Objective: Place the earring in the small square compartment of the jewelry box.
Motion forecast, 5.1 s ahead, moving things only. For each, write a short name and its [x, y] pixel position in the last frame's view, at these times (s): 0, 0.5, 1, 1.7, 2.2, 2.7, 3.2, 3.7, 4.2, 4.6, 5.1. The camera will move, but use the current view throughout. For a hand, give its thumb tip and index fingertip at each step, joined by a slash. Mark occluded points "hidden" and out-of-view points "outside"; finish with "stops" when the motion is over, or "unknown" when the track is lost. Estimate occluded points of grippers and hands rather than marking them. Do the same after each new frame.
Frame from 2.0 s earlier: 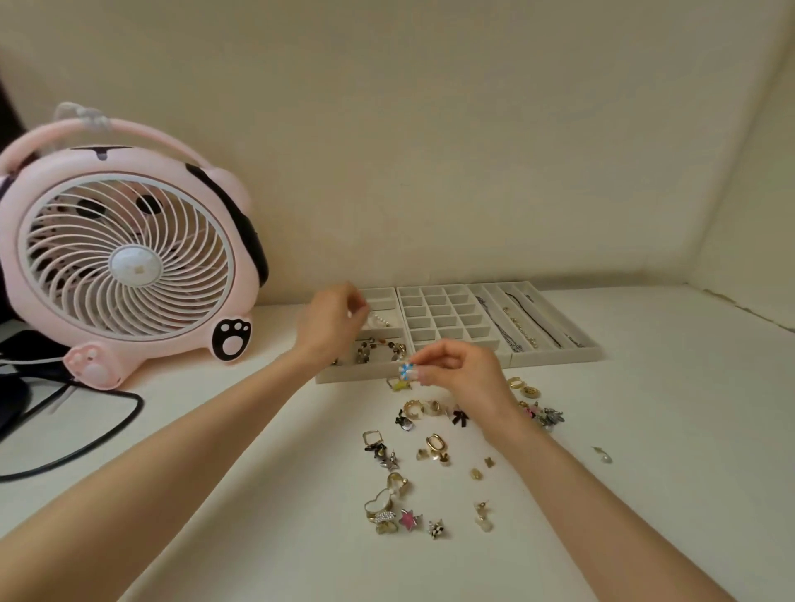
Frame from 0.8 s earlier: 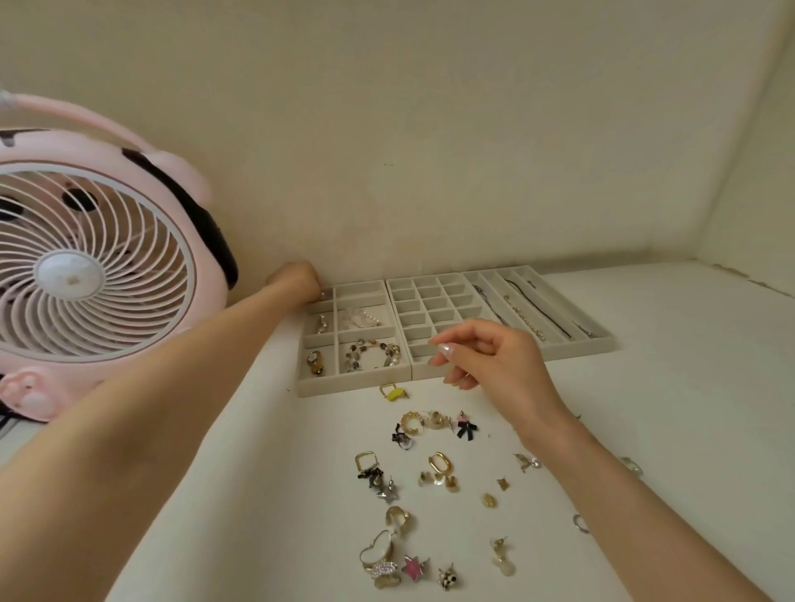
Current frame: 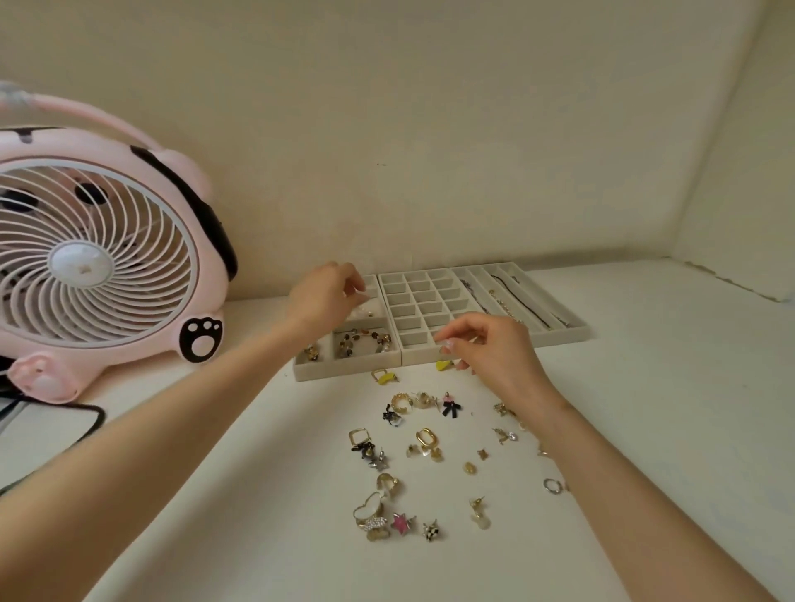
small gold and pearl clip: hidden [559, 450] [559, 450] [525, 396] [410, 337] [363, 276] [368, 284] [357, 285] stops
heart-shaped metal clip: [371, 515] [371, 515] [371, 515] [371, 515] [371, 515] [371, 515] [371, 515] [371, 515] [371, 515] [372, 509] [343, 316]
left hand: [364, 292]/[361, 286] [425, 337]/[425, 334] [476, 369]/[479, 366] [482, 374]/[482, 373] [414, 328]/[406, 331] [368, 270]/[356, 272] [358, 278]/[351, 276] [346, 278]/[339, 274] [387, 441]/[388, 433] [385, 539]/[392, 504] [355, 325]/[343, 313]
right hand: [449, 342]/[436, 339] [476, 319]/[464, 316] [526, 381]/[521, 372] [527, 411]/[521, 389] [428, 352]/[427, 323] [440, 350]/[433, 352] [430, 354]/[424, 360] [433, 359]/[424, 362] [426, 382]/[420, 387] [415, 395]/[406, 399] [420, 383]/[410, 386]

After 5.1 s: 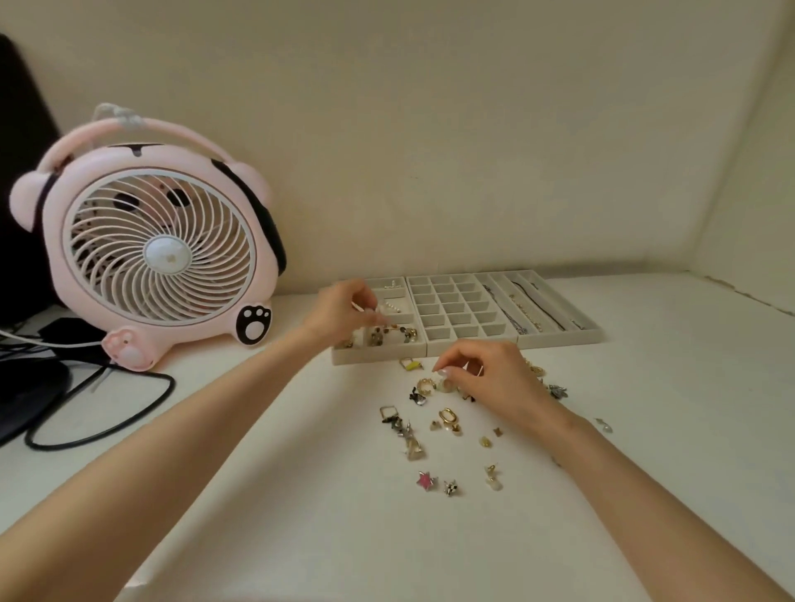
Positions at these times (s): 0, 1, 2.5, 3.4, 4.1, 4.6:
heart-shaped metal clip: [376, 312] [370, 287] stops
yellow earring: hidden hidden hidden [487, 354] [439, 334] [440, 338]
left hand: [387, 320]/[376, 309] [373, 280]/[373, 276] [412, 363]/[409, 359] [441, 332]/[434, 334] [407, 333]/[409, 336] [429, 355]/[431, 356]
right hand: [444, 371]/[435, 373] [435, 368]/[427, 371] [461, 365]/[457, 369] [488, 352]/[481, 330] [444, 327]/[436, 311] [461, 343]/[457, 335]

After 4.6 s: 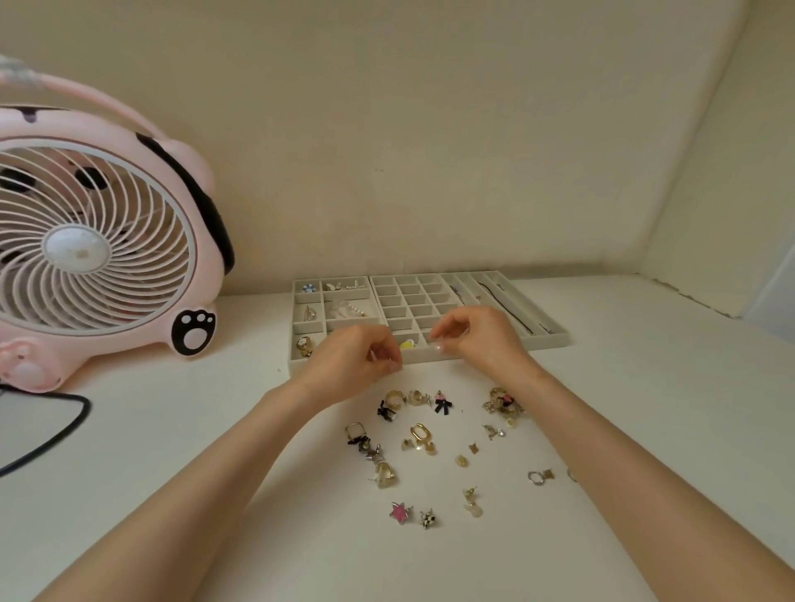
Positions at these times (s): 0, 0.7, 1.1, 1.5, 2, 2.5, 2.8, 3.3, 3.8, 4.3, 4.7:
pink and black bow earring: [442, 403] [458, 348] [446, 337] [437, 343] stops
pink and black bow earring: [507, 401] [507, 401] [507, 401] [507, 401] [507, 401] [507, 401] [503, 398] [475, 346] [437, 341] stops
gold ornate earring: hidden hidden hidden hidden [510, 397] [502, 376] stops
left hand: [399, 362]/[401, 362] [391, 408]/[394, 396] [399, 417]/[400, 407] [405, 395]/[400, 398] [404, 380]/[394, 386] [405, 370]/[399, 378] [407, 371]/[399, 379] [403, 360]/[401, 369] [402, 360]/[404, 365] [406, 362]/[413, 366] [392, 354]/[402, 356]
right hand: [432, 348]/[428, 339] [450, 334]/[453, 335] [441, 324]/[443, 328] [517, 393]/[505, 389] [500, 401]/[497, 392] [495, 372]/[499, 373] [504, 404]/[499, 391] [475, 330]/[476, 332] [462, 327]/[434, 335] [501, 359]/[486, 358] [492, 372]/[488, 367]

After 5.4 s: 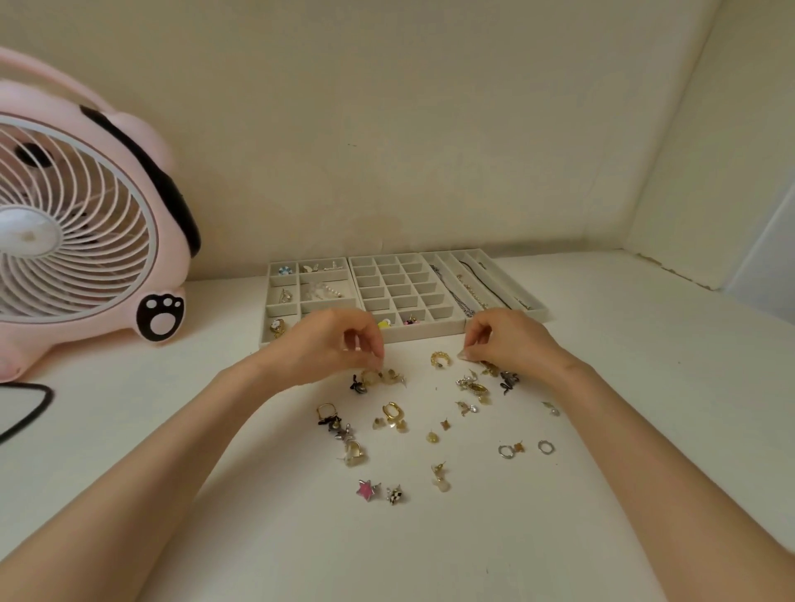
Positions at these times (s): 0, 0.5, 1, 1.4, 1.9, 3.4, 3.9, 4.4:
gold oval hoop earring: [393, 411] [395, 404] [445, 307] [440, 314] stops
gold oval hoop earring: [467, 355] [468, 331] [483, 313] [460, 295] [446, 313] [446, 313] hidden hidden
gold square hoop earring: hidden hidden hidden [342, 358] [343, 358] [359, 294] [360, 296] [378, 309]
gold square hoop earring: [327, 411] [327, 411] [327, 411] [327, 411] [327, 411] [331, 406] [405, 317] [394, 297]
left hand: [382, 361]/[383, 357] [401, 409]/[397, 394] [444, 302]/[448, 301] [414, 291]/[424, 292] [347, 344]/[348, 342] [365, 294]/[357, 291] [358, 284]/[358, 287] [370, 340]/[372, 341]
right hand: [457, 355]/[465, 350] [466, 333]/[462, 324] [485, 313]/[479, 305] [455, 291]/[452, 287] [453, 298]/[447, 297] [322, 409]/[324, 392] [400, 318]/[404, 315] [399, 298]/[391, 295]

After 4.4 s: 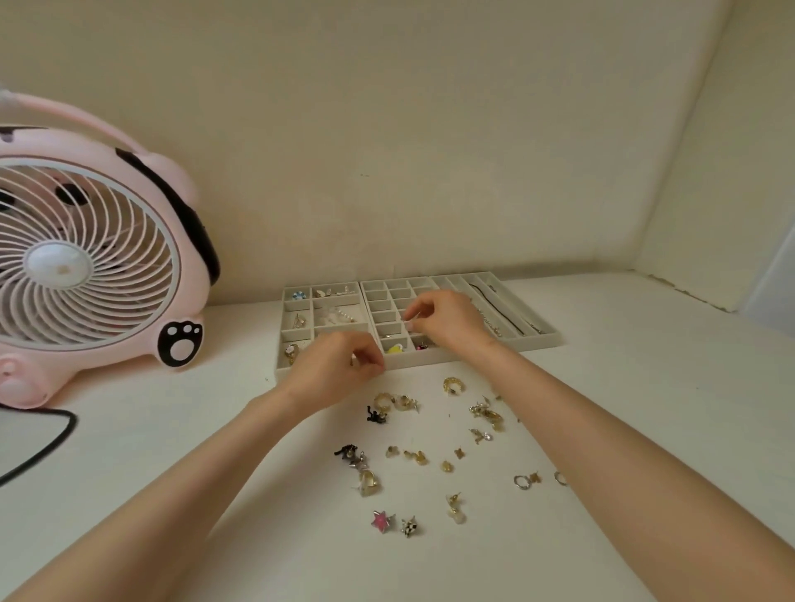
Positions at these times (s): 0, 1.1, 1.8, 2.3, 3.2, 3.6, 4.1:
gold textured round hoop earring: [384, 402] [400, 328] [395, 315] [413, 329] stops
gold textured round hoop earring: [453, 386] [461, 364] [455, 335] [420, 324] stops
small pearl drop earring: [412, 405] [412, 405] [412, 405] [412, 405] [426, 385] [440, 387] [442, 391]
left hand: [381, 365]/[384, 367] [404, 325]/[401, 324] [395, 308]/[393, 310] [380, 361]/[382, 364] [388, 381]/[389, 377] [406, 396]/[394, 389] [408, 387]/[405, 376]
right hand: [409, 322]/[401, 320] [456, 361]/[452, 357] [453, 329]/[454, 324] [418, 314]/[418, 316] [418, 385]/[419, 381] [441, 378]/[431, 367] [484, 359]/[476, 355]

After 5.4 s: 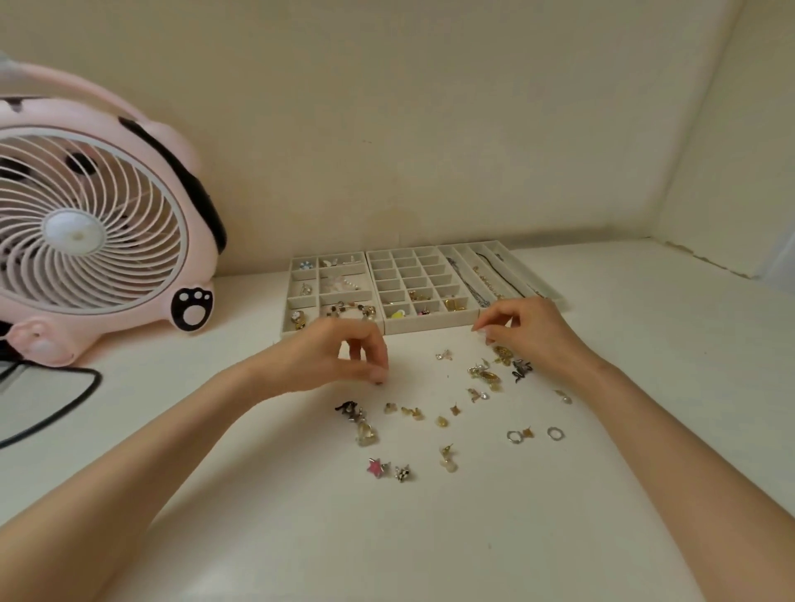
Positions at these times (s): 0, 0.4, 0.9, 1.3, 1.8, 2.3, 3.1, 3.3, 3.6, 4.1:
pale gold chunky earring: [365, 433] [374, 428] [393, 413] [395, 412] [438, 282] [451, 283] [447, 292] stops
left hand: [388, 376]/[386, 370] [379, 442]/[387, 423] [377, 421]/[390, 395] [400, 421]/[398, 411] [441, 283]/[436, 283] [452, 276]/[449, 276] [409, 343]/[405, 338] [388, 371]/[382, 362] [342, 383]/[348, 383] [353, 408]/[356, 396]
right hand: [483, 329]/[474, 330] [485, 330]/[476, 331] [481, 329]/[471, 331] [482, 330]/[473, 330] [487, 326]/[476, 327] [482, 323]/[474, 325] [481, 326]/[474, 324] [475, 327]/[468, 326] [399, 355]/[392, 351] [378, 384]/[385, 376]

